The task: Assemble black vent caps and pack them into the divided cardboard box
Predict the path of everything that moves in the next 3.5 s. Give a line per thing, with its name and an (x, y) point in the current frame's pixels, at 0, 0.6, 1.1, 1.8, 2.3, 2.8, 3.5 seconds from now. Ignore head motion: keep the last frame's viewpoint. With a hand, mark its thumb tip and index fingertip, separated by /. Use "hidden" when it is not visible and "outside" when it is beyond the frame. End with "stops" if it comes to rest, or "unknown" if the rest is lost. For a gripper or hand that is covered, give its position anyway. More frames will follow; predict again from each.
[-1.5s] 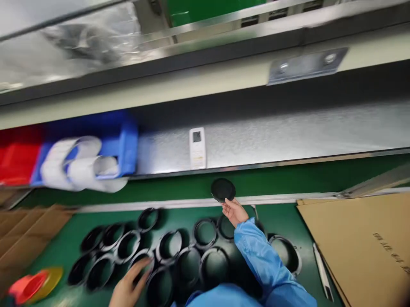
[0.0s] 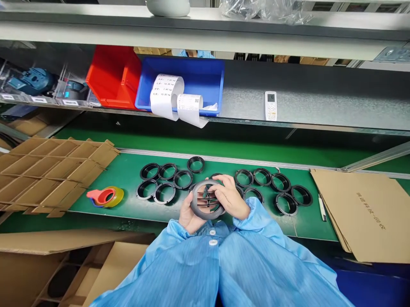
black round louvered vent cap: (208, 200) (222, 201) (227, 201) (226, 202) (225, 204) (228, 202) (229, 201)
left hand: (193, 191)/(207, 185) (199, 191)/(215, 185) (203, 193)/(214, 181) (203, 193)/(216, 183) (203, 193)/(216, 184) (201, 191)/(220, 188) (203, 190)/(223, 189)
right hand: (216, 192)/(208, 192) (228, 190)/(218, 188) (233, 191)/(222, 190) (234, 193)/(223, 193) stops

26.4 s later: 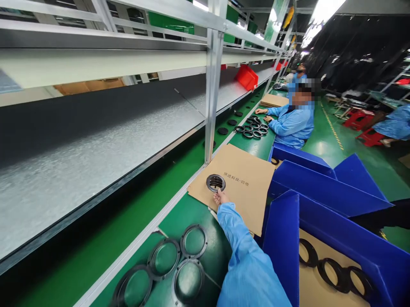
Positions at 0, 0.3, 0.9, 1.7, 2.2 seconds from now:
black round louvered vent cap: (216, 183) outside hidden hidden hidden
right hand: (217, 184)/(218, 191) outside unknown

